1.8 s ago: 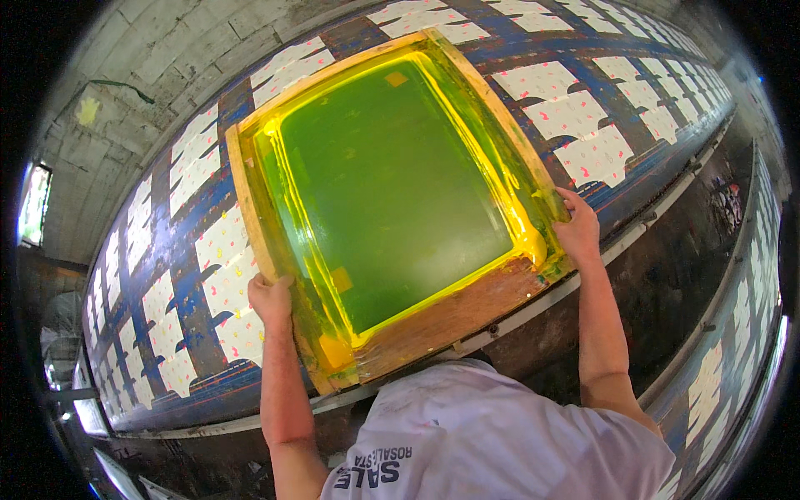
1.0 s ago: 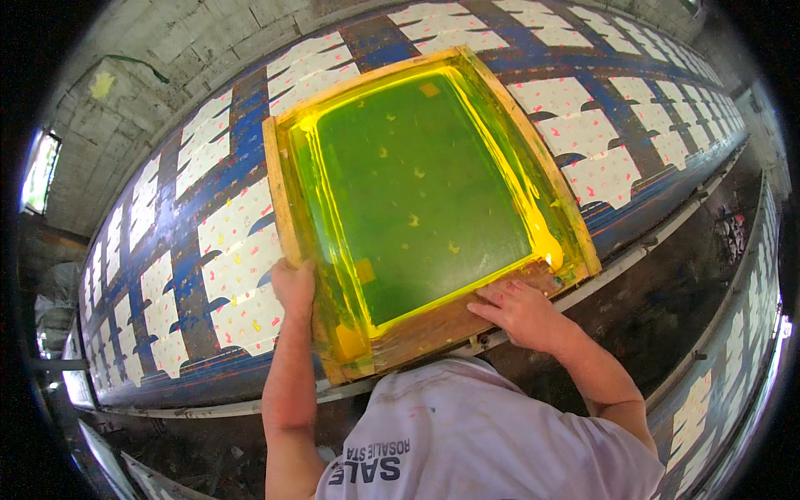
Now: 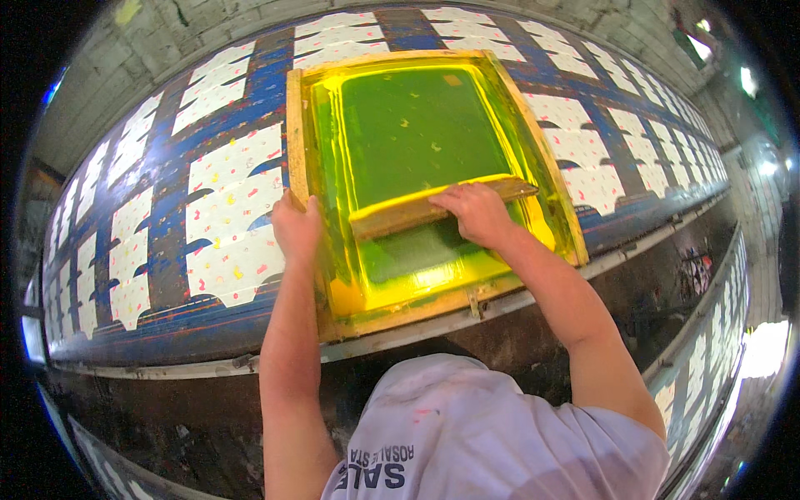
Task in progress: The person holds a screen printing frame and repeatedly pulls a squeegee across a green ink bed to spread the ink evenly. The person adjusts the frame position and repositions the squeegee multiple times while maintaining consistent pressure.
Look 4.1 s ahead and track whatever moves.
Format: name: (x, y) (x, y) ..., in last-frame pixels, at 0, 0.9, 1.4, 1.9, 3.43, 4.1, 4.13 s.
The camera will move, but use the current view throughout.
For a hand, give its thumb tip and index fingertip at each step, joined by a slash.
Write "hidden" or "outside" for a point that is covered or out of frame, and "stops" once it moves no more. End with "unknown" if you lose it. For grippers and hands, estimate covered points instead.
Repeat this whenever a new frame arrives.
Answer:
wooden screen printing frame with green mesh: (422, 175) (415, 167) (424, 177) (430, 182) (459, 157) (573, 148) (575, 147)
wooden squeegee: (444, 206) (394, 69) (430, 142) (468, 258) (481, 278) (602, 239) (605, 239)
left hand: (310, 198)/(288, 191) (302, 207)/(285, 204) (302, 196)/(284, 196) (307, 192)/(287, 194) (288, 212)/(276, 220) (460, 174)/(453, 177) (466, 173)/(459, 176)
right hand: (458, 212)/(436, 201) (416, 69)/(398, 61) (444, 143)/(427, 138) (474, 262)/(458, 251) (600, 178)/(577, 164) (643, 178)/(631, 169) (645, 178)/(633, 169)

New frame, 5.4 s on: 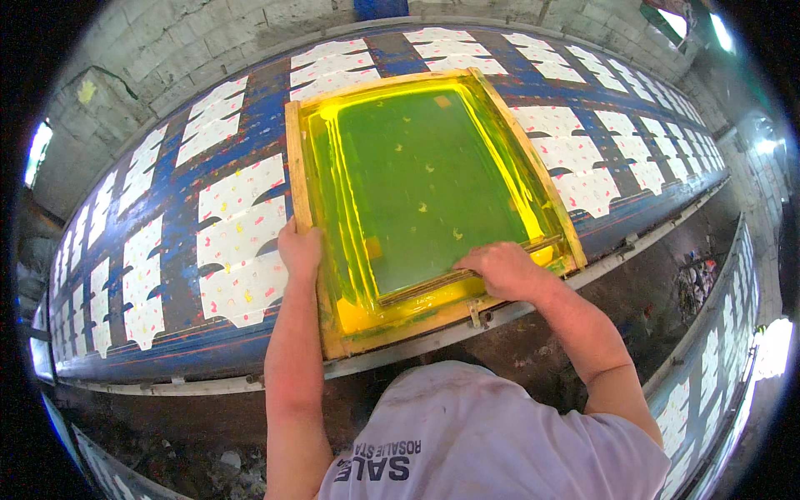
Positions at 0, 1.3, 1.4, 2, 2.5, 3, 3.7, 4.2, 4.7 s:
wooden screen printing frame with green mesh: (421, 197) (411, 192) (412, 190) (416, 197) (422, 201) (431, 192) (539, 159) (566, 156) (549, 170)
wooden squeegee: (472, 272) (389, 103) (383, 93) (419, 155) (464, 284) (457, 293) (566, 251) (599, 245) (608, 239)
left hand: (313, 230)/(304, 216) (301, 233)/(293, 239) (299, 232)/(294, 241) (298, 225)/(294, 240) (316, 230)/(296, 234) (303, 227)/(290, 224) (422, 192)/(414, 187) (486, 190)/(479, 183) (487, 191)/(478, 186)
right hand: (483, 277)/(463, 268) (399, 103)/(382, 98) (397, 94)/(381, 87) (425, 156)/(415, 154) (464, 294)/(455, 283) (546, 225)/(553, 203) (622, 203)/(623, 183) (636, 203)/(637, 186) (628, 248)/(619, 234)

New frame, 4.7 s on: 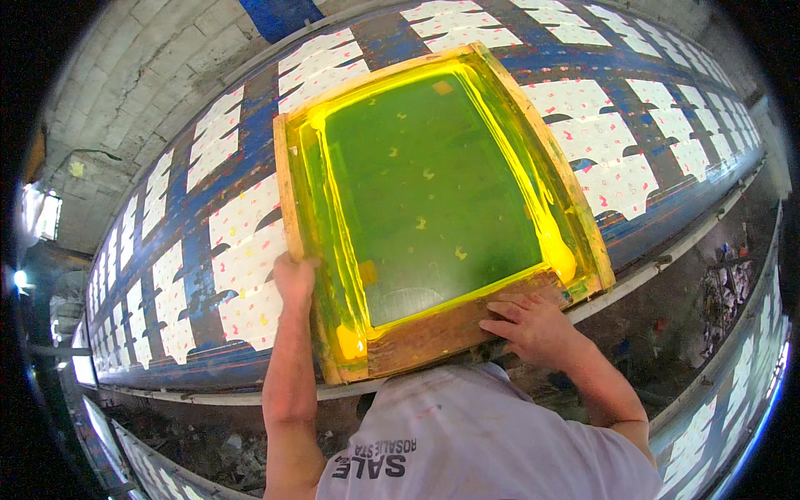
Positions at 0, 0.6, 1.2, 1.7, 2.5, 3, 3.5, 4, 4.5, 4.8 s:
wooden screen printing frame with green mesh: (428, 203) (423, 220) (421, 212) (420, 203) (420, 203) (428, 204) (431, 202) (496, 156) (590, 142) (602, 144)
wooden squeegee: (465, 326) (467, 314) (445, 265) (399, 117) (406, 139) (464, 304) (465, 313) (521, 284) (629, 252) (637, 247)
left hand: (313, 260)/(308, 254) (316, 244)/(307, 234) (311, 242)/(302, 237) (298, 250)/(292, 253) (293, 247)/(294, 261) (316, 246)/(299, 252) (305, 245)/(293, 242) (329, 210)/(319, 204) (479, 193)/(468, 186) (497, 187)/(486, 179)
right hand: (512, 338)/(490, 319) (491, 310)/(467, 302) (475, 269)/(441, 257) (412, 117)/(389, 113) (419, 136)/(404, 134) (476, 310)/(460, 297) (562, 246)/(575, 218) (623, 216)/(627, 188) (680, 202)/(681, 178) (683, 201)/(684, 178)

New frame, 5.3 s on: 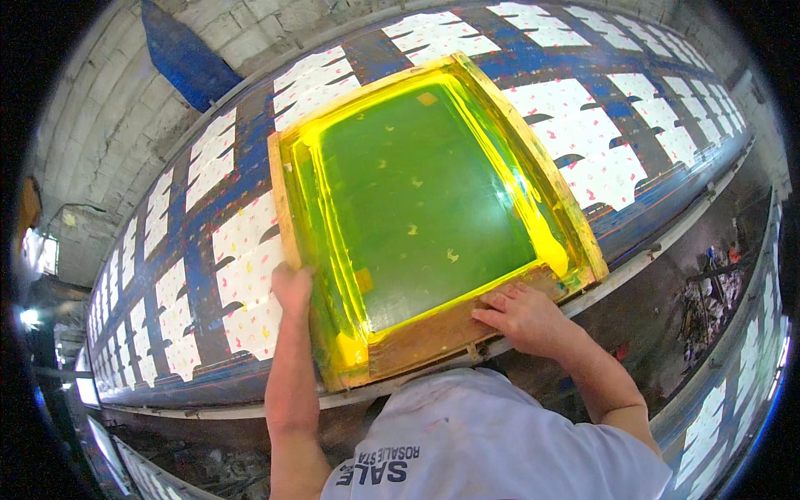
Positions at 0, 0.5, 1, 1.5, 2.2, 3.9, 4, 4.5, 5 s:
wooden screen printing frame with green mesh: (421, 210) (420, 216) (408, 208) (412, 207) (414, 210) (534, 150) (542, 150) (580, 139) (559, 155)
wooden squeegee: (462, 327) (467, 312) (436, 248) (373, 114) (389, 147) (591, 257) (597, 255) (636, 236) (636, 235)
left hand: (310, 268)/(301, 265) (314, 258)/(305, 257) (317, 256)/(302, 261) (306, 257)/(296, 274) (303, 258)/(296, 278) (380, 208)/(369, 205) (404, 204)/(394, 201) (482, 190)/(470, 189) (486, 193)/(470, 195)
right hand: (497, 327)/(477, 314) (492, 313)/(465, 301) (459, 251)/(429, 243) (388, 118)/(370, 112) (403, 148)/(388, 146) (639, 195)/(638, 172) (648, 194)/(647, 172) (671, 186)/(669, 166) (664, 221)/(657, 195)

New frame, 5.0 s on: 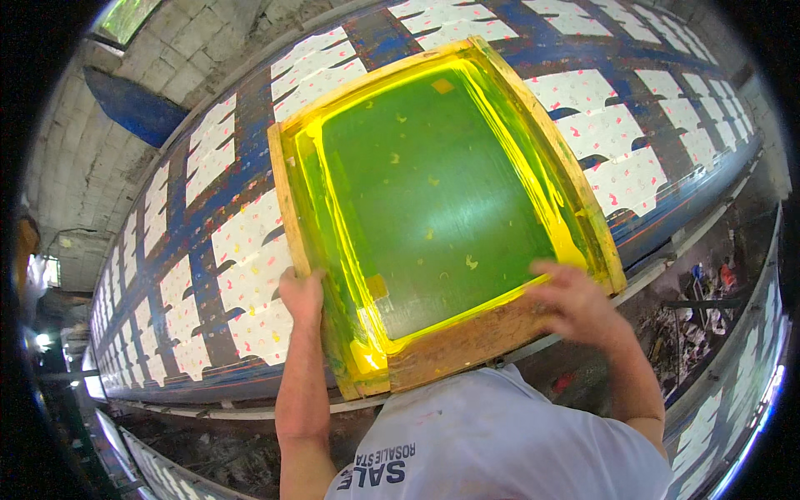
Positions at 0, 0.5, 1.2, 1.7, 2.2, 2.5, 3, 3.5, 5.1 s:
wooden screen printing frame with green mesh: (431, 206) (430, 212) (415, 205) (413, 206) (408, 204) (425, 207) (438, 211) (435, 213) (574, 159)
wooden squeegee: (481, 337) (482, 315) (454, 265) (392, 115) (379, 88) (398, 137) (470, 308) (481, 330) (653, 244)
left hand: (319, 271)/(309, 271) (325, 258)/(315, 251) (327, 261)/(314, 257) (318, 256)/(308, 269) (315, 258)/(304, 272) (312, 257)/(304, 271) (325, 257)/(308, 264) (312, 257)/(302, 255) (501, 197)/(491, 198)
right hand: (548, 316)/(537, 283) (501, 325)/(476, 312) (480, 267)/(448, 261) (409, 111)/(384, 109) (390, 88)/(373, 81) (410, 135)/(394, 133) (480, 313)/(461, 304) (564, 258)/(571, 226) (683, 217)/(681, 193)

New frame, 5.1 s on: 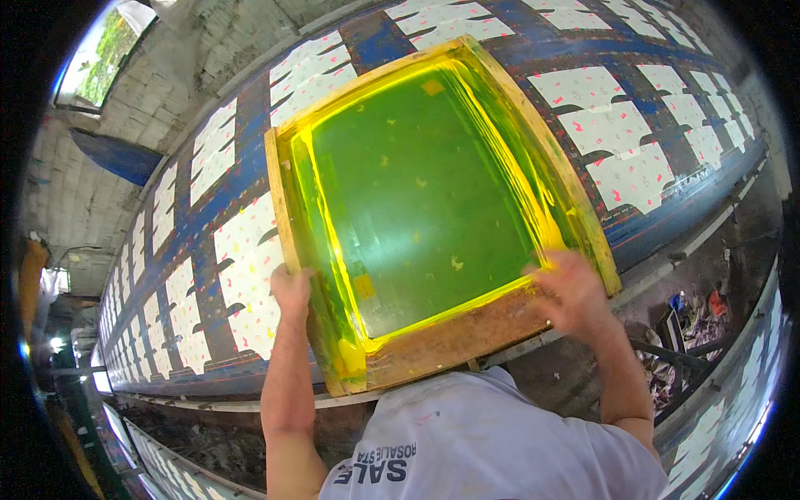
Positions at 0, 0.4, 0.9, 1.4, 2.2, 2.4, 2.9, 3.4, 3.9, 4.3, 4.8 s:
wooden screen printing frame with green mesh: (422, 210) (424, 205) (420, 218) (418, 210) (416, 200) (417, 199) (420, 209) (428, 208) (431, 197) (513, 150) (602, 131)
wooden squeegee: (460, 335) (463, 322) (466, 330) (425, 212) (373, 88) (373, 88) (419, 187) (464, 319) (463, 314) (541, 280) (641, 244)
left hand: (309, 270)/(305, 269) (315, 253)/(306, 250) (316, 245)/(303, 242) (306, 244)/(293, 242) (302, 255)/(291, 258) (302, 256)/(292, 259) (300, 248)/(293, 257) (317, 254)/(300, 254) (294, 244)/(286, 239) (341, 208)/(332, 200) (489, 179)/(473, 171)
right hand: (546, 294)/(543, 262) (486, 328)/(460, 314) (487, 334)/(462, 320) (445, 215)/(418, 207) (387, 79)/(365, 77) (386, 80)/(369, 78) (433, 187)/(412, 183) (477, 331)/(456, 317) (589, 242)/(597, 205) (645, 204)/(648, 175) (694, 190)/(695, 166)

